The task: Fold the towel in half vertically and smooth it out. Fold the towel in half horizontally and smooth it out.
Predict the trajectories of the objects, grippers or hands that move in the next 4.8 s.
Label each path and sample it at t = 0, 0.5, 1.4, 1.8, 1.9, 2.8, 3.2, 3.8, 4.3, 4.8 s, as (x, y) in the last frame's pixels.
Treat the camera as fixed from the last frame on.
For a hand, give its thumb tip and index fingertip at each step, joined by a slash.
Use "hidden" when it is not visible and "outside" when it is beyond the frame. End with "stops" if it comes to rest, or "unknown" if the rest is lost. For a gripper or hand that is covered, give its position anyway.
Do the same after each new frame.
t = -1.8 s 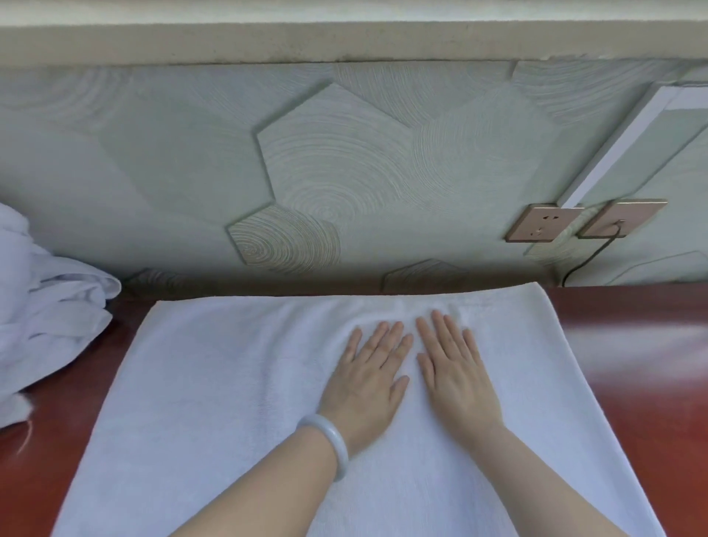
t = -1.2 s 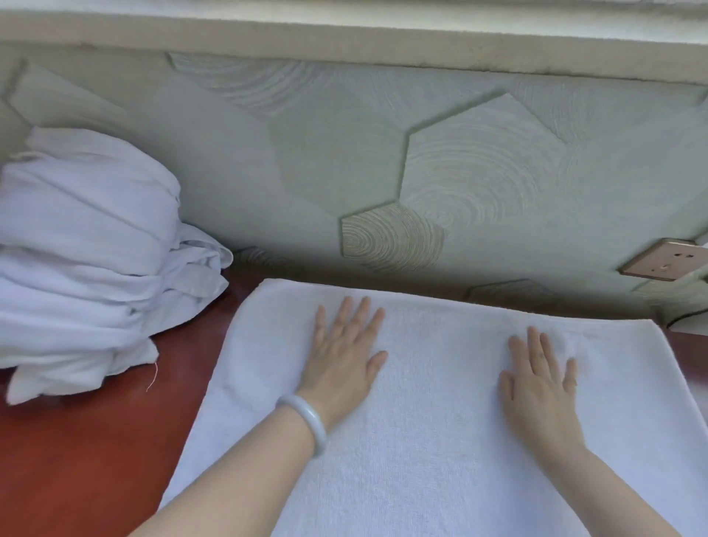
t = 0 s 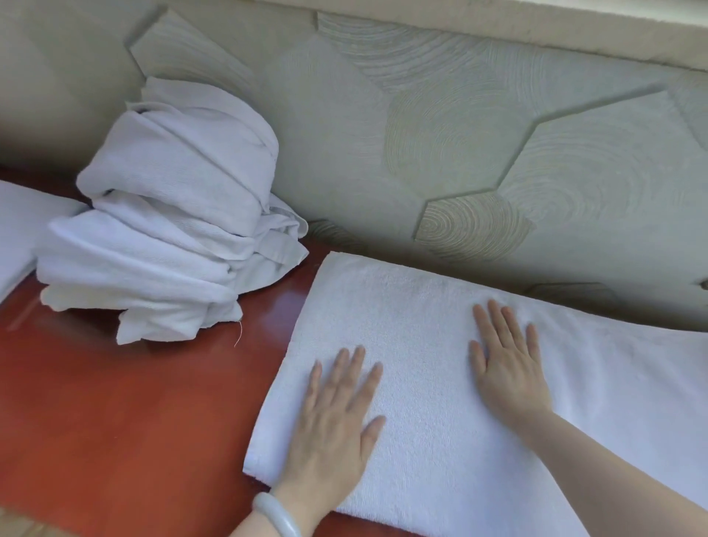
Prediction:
white terry towel: (531, 426) (531, 426) (531, 426) (545, 442) (550, 440) (496, 449) (496, 449) (496, 449) (414, 435) (531, 474)
left hand: (374, 412)/(369, 364) (320, 430)/(312, 387) (703, 495)/(666, 434) outside outside (471, 402)/(443, 362) (466, 400)/(447, 361) (285, 410)/(251, 379) (241, 471)/(227, 462) (339, 518)/(344, 479)
right hand: (479, 342)/(482, 306) (517, 409)/(526, 372) outside outside outside (676, 456)/(675, 450) (661, 393)/(687, 371) (421, 357)/(414, 327) (309, 324)/(284, 326) (418, 297)/(402, 311)

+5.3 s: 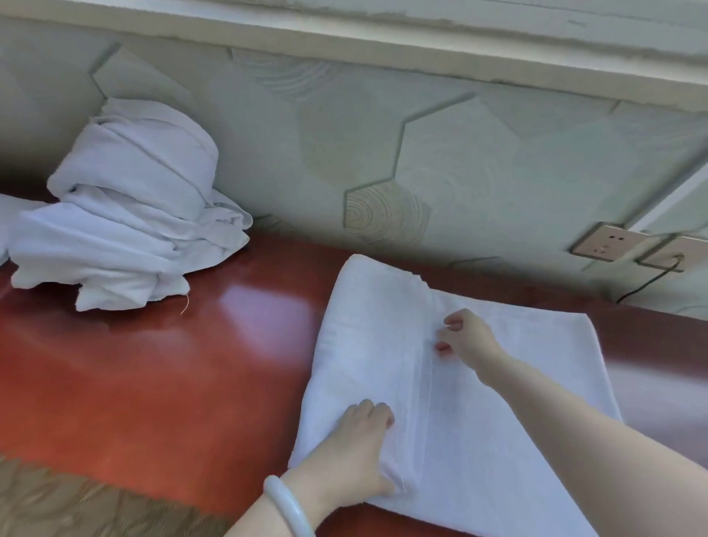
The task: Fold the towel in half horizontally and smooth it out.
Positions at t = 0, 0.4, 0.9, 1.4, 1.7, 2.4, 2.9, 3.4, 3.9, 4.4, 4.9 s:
white terry towel: (454, 404) (455, 405) (468, 409) (462, 402) (463, 404) (452, 398) (441, 370) (446, 373) (446, 373) (446, 373) (453, 382)
left hand: (399, 481)/(394, 417) (375, 456)/(399, 446) (367, 386)/(350, 335) (363, 383)/(349, 337) (363, 383)/(347, 337) (368, 366)/(350, 340) (367, 363)/(360, 325) (367, 362)/(358, 323) (368, 359)/(359, 316) (311, 447)/(315, 379) (321, 449)/(310, 388)
right hand: (443, 334)/(446, 328) (416, 317)/(423, 300) (396, 327)/(409, 290) (424, 316)/(454, 302) (429, 314)/(453, 293) (348, 267)/(374, 261) (332, 261)/(345, 270) (321, 269)/(341, 244) (330, 268)/(350, 249) (332, 337)/(344, 300) (329, 351)/(338, 312)

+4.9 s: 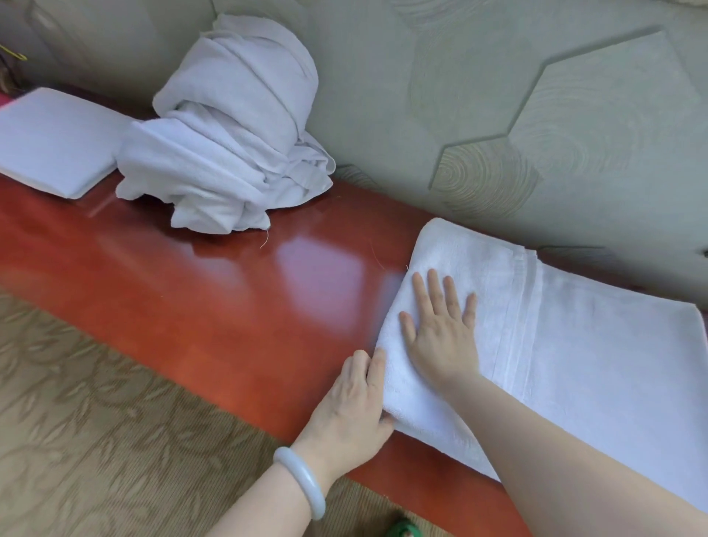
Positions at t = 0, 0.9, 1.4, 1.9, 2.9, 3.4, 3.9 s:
white terry towel: (542, 371) (546, 371) (562, 400) (562, 400) (538, 391) (546, 392) (496, 369)
left hand: (388, 405)/(385, 343) (384, 389)/(380, 366) (426, 391)/(416, 347) (446, 349)/(447, 314) (529, 355)/(546, 321) (681, 485)/(686, 397) (442, 396)/(476, 358)
right hand: (406, 311)/(420, 273) (406, 314)/(417, 275) (453, 363)/(465, 325) (488, 359)/(512, 333) outside (672, 409)/(667, 412) (504, 276)/(520, 258)

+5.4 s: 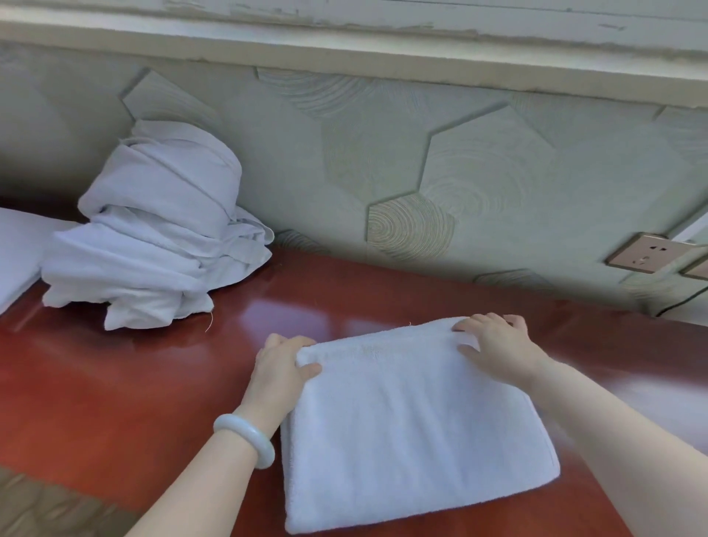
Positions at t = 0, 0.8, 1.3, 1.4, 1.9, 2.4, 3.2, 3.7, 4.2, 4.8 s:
white terry towel: (412, 421) (412, 413) (405, 403) (405, 406) (405, 405) (400, 381) stops
left hand: (319, 366)/(319, 345) (322, 320)/(308, 315) (314, 310)/(309, 312) (320, 316)/(309, 318) (321, 310)/(303, 322) (283, 388)/(278, 390) (285, 360)/(272, 355) (306, 357)/(296, 323) (447, 379)/(441, 345) (510, 386)/(511, 353)
right hand: (459, 341)/(452, 324) (502, 352)/(522, 356) (495, 333)/(505, 340) (483, 337)/(492, 345) (493, 332)/(502, 323) (308, 342)/(310, 320) (305, 342)/(303, 316) (385, 353)/(388, 322) (530, 352)/(530, 340) (526, 469)/(529, 470)

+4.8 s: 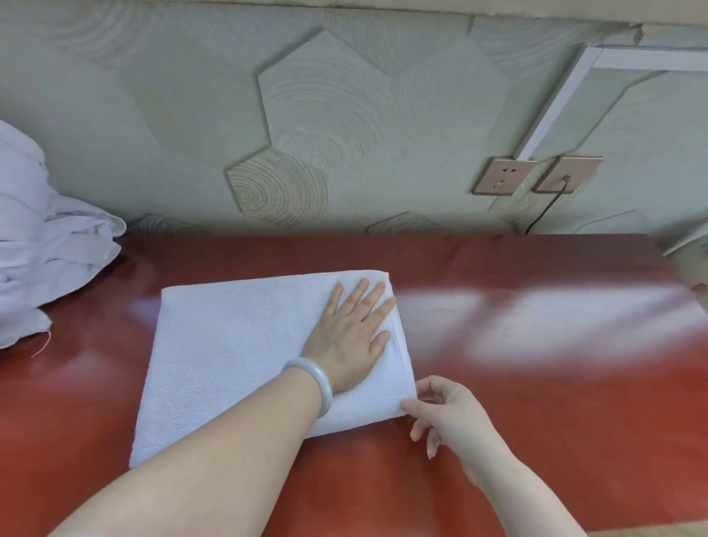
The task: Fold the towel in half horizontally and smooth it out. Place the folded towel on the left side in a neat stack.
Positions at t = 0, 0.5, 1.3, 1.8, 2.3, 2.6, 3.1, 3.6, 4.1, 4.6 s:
white terry towel: (274, 357) (276, 360) (294, 363) (294, 363) (294, 363) (293, 363) (191, 374) outside outside outside
left hand: (386, 330)/(389, 297) (385, 334)/(390, 298) (201, 329)/(187, 298) (239, 313)/(234, 289) (199, 335)/(181, 298) (168, 340)/(156, 347) (30, 348)/(46, 372) outside outside outside
right hand: (404, 404)/(408, 404) (411, 412)/(420, 406) (330, 316)/(362, 302) (340, 286)/(370, 273) (344, 319)/(366, 290) (369, 338)/(400, 342) (252, 315)/(269, 315) outside outside outside

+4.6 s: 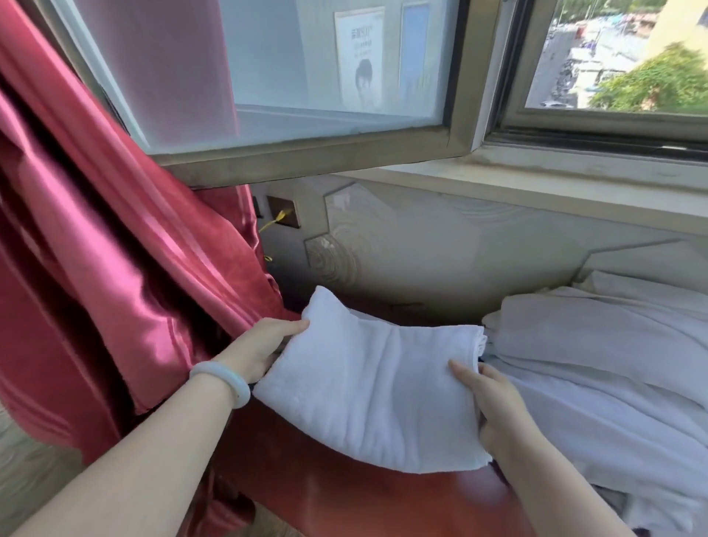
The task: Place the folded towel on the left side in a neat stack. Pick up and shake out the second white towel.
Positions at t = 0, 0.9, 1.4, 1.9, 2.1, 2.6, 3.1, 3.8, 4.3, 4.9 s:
white terry towel: (382, 387) (367, 349) stops
crumpled white towel: (608, 349) (608, 349) (608, 349) (608, 349) (608, 349) (622, 345) outside outside outside outside
left hand: (311, 322)/(312, 341) (293, 320)/(303, 316) (332, 317)/(341, 311) (538, 365)/(531, 343) (628, 394)/(600, 352) (612, 335)/(633, 347) outside outside outside/(629, 393) outside
right hand: (444, 364)/(447, 365) (436, 370)/(440, 371) (478, 380)/(477, 382) (692, 409)/(692, 397) outside outside outside outside outside outside

